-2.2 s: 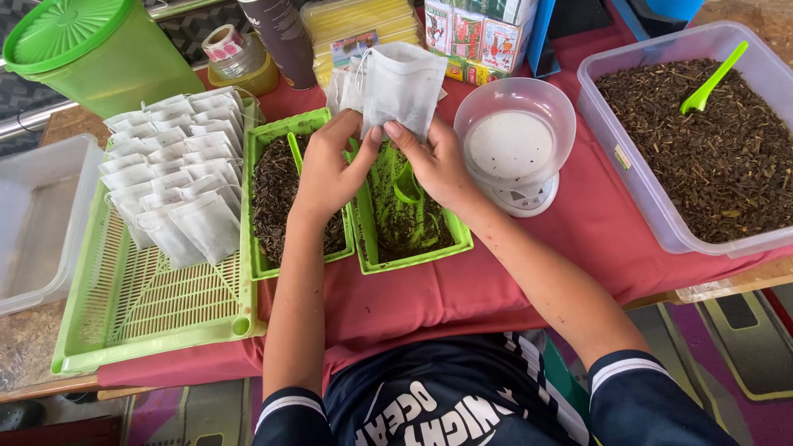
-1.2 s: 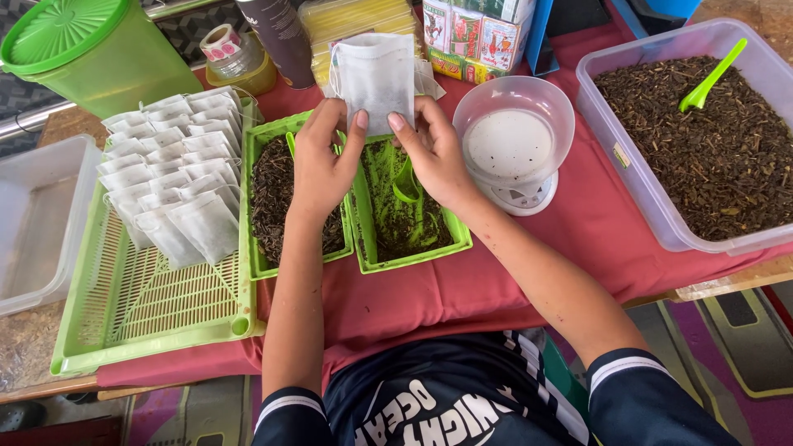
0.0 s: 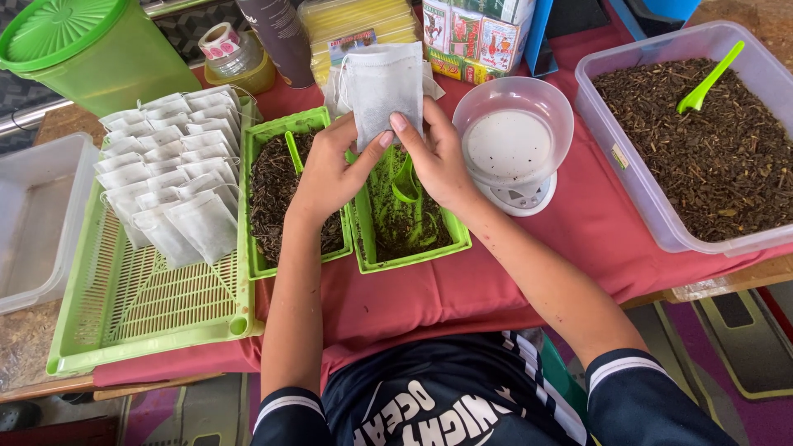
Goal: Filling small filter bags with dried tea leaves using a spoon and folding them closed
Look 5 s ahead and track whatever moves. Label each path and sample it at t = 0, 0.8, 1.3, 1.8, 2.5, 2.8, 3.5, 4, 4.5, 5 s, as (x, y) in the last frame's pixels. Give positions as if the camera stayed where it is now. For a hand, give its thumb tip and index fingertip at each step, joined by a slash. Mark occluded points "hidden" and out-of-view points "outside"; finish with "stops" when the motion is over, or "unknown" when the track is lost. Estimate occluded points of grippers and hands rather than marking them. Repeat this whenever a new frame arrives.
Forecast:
white filter bag filled with tea: (387, 93) (378, 101) (370, 96) (363, 93) (366, 93) (366, 91) (364, 91) (357, 92) (352, 83) (349, 96)
left hand: (390, 133)/(376, 151) (376, 125)/(363, 138) (362, 122)/(356, 136) (358, 116)/(354, 128) (379, 130)/(360, 160) (380, 126)/(357, 161) (381, 123)/(359, 158) (369, 125)/(354, 164) (362, 120)/(354, 139) (368, 122)/(360, 137)
right hand: (395, 117)/(392, 112) (391, 120)/(389, 128) (388, 128)/(383, 120) (393, 131)/(388, 123) (396, 125)/(393, 118) (394, 124)/(391, 115) (392, 129)/(387, 121) (381, 134)/(374, 132) (384, 131)/(379, 136) (387, 132)/(380, 138)

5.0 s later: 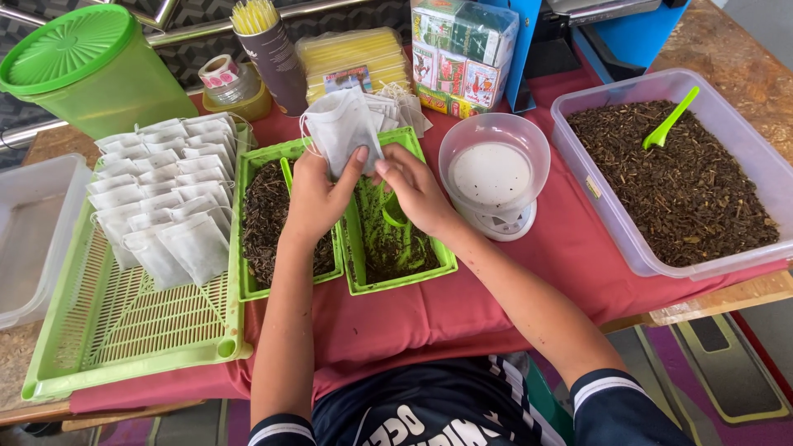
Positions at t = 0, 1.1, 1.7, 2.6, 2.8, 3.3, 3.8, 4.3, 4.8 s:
white filter bag filled with tea: (343, 131) (365, 145) (364, 143) (360, 135) (363, 130) (365, 136) (374, 128) (380, 123) (360, 112)
left hand: (360, 155)/(352, 169) (361, 153)/(358, 158) (352, 144)/(334, 162) (353, 144)/(347, 159) (357, 143)/(343, 157) (357, 147)/(344, 162) (373, 156)/(357, 174) stops
right hand: (378, 164)/(371, 169) (385, 153)/(384, 158) (384, 154)/(383, 158) (372, 161)/(371, 156) (375, 160)/(374, 155) (369, 155)/(369, 151) (378, 149)/(377, 153) stops

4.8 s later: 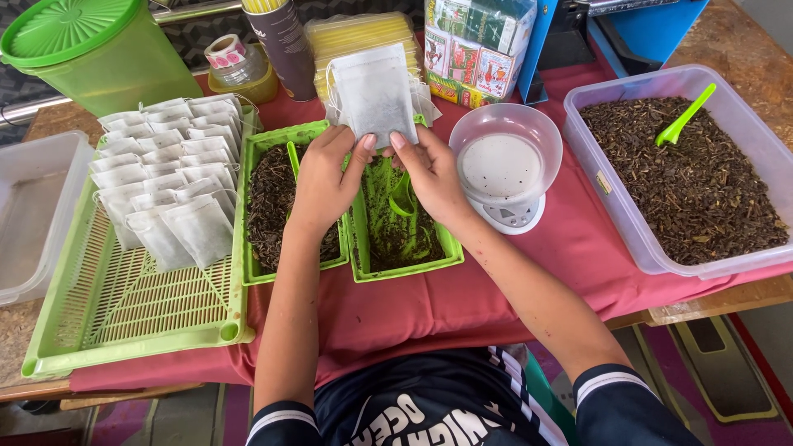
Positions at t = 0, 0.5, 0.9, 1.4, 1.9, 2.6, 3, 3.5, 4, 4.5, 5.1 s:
white filter bag filled with tea: (374, 97) (371, 102) (369, 108) (368, 105) (374, 114) (381, 120) stops
left hand: (371, 137)/(366, 162) (386, 144)/(375, 159) (388, 156)/(366, 141) (385, 153)/(366, 143) (389, 157)/(365, 160) (379, 147)/(359, 156) (377, 145)/(356, 158) (376, 145)/(359, 159) (382, 156)/(359, 163) (385, 159)/(358, 170) (377, 152)/(359, 168)

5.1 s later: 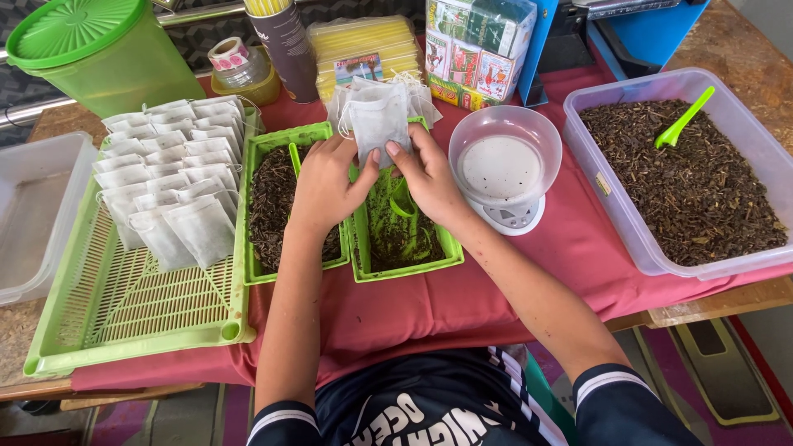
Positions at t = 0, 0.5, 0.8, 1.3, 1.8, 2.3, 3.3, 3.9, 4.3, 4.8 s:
white filter bag filled with tea: (379, 125) (376, 131) (375, 129) (372, 137) (226, 203) (124, 240) (168, 242) (198, 244) (201, 242) (206, 238)
left hand: (378, 153)/(360, 169) (376, 147)/(359, 157) (373, 148)/(355, 159) (365, 152)/(362, 152) (225, 213)/(203, 207) (112, 250)/(96, 252) (159, 260)/(160, 253) (206, 266)/(180, 256) (216, 263)/(179, 270) (204, 256)/(138, 236)
right hand: (392, 145)/(389, 141) (390, 146)/(388, 141) (388, 149)/(385, 140) (391, 145)/(384, 143) (256, 199)/(248, 196) (184, 244)/(163, 232) (163, 215)/(169, 208) (200, 224)/(209, 219) (172, 188)/(176, 178) (272, 73)/(272, 73)

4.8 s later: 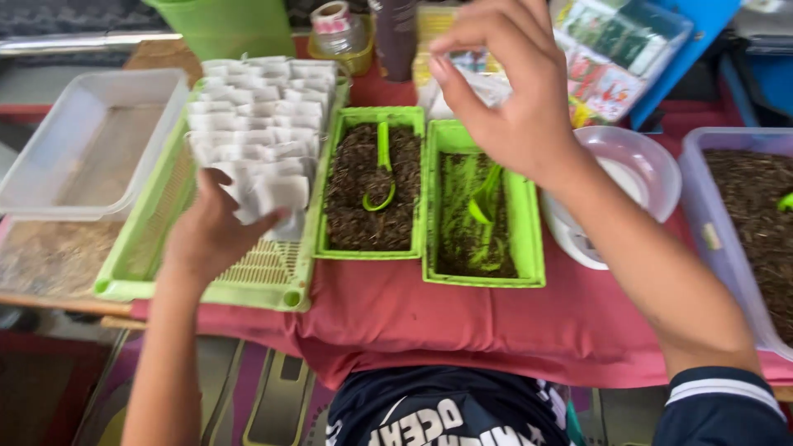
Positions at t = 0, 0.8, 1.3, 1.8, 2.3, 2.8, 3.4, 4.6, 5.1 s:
empty white filter bag: hidden hidden hidden (479, 88) (484, 70) (470, 68) (443, 59) (463, 111) (479, 137)
empty white filter bag: hidden hidden hidden hidden (530, 111) (499, 155) (502, 81) (540, 91) (540, 91)
left hand: (286, 219)/(228, 185) (471, 110)/(482, 95) (474, 85)/(478, 82) (483, 53)/(481, 50) (474, 31)/(477, 39) (458, 38)/(460, 44) (417, 32)/(423, 42) (431, 105)/(439, 83) (472, 120)/(473, 95)
right hand: (439, 53)/(439, 53) (488, 183)/(484, 177) (483, 188)/(481, 180) (495, 174)/(491, 167) (499, 158)/(501, 136) (499, 162)/(506, 138) (514, 85)/(518, 80) (494, 123)/(490, 122) (491, 128)/(488, 120)

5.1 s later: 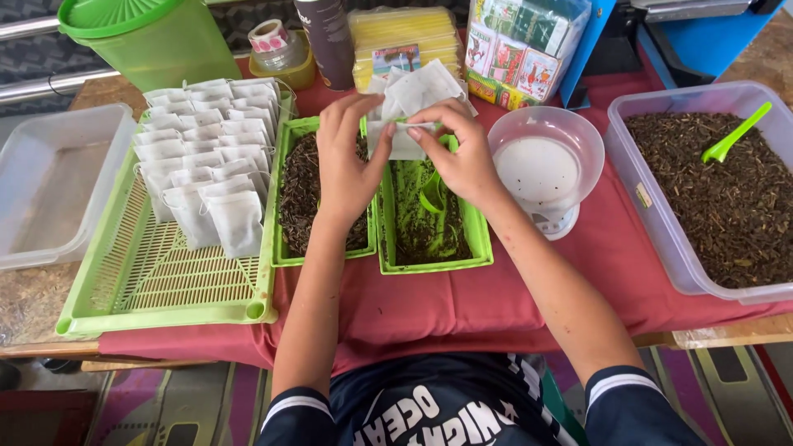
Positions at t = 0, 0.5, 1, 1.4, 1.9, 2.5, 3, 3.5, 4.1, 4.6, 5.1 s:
empty white filter bag: (400, 138) (399, 131) (401, 151) (401, 154) (397, 174) (394, 163) (396, 148) (393, 144) (393, 151) (395, 146) (391, 143)
left hand: (389, 122)/(384, 99) (395, 130)/(380, 132) (394, 137)/(403, 134) (393, 150)/(394, 142) (390, 136)/(374, 159) (379, 140)/(376, 145) (379, 135)/(385, 126) (383, 140)/(385, 119) (382, 138)/(376, 120) (374, 135)/(375, 109) (378, 135)/(378, 125)
right hand: (412, 128)/(407, 120) (414, 128)/(418, 119) (411, 139)/(411, 135) (414, 143)/(416, 139) (399, 161)/(408, 153) (410, 149)/(412, 149) (426, 131)/(413, 127) (416, 143)/(411, 139) (411, 135)/(403, 125) (417, 128)/(423, 106) (413, 133)/(419, 101)

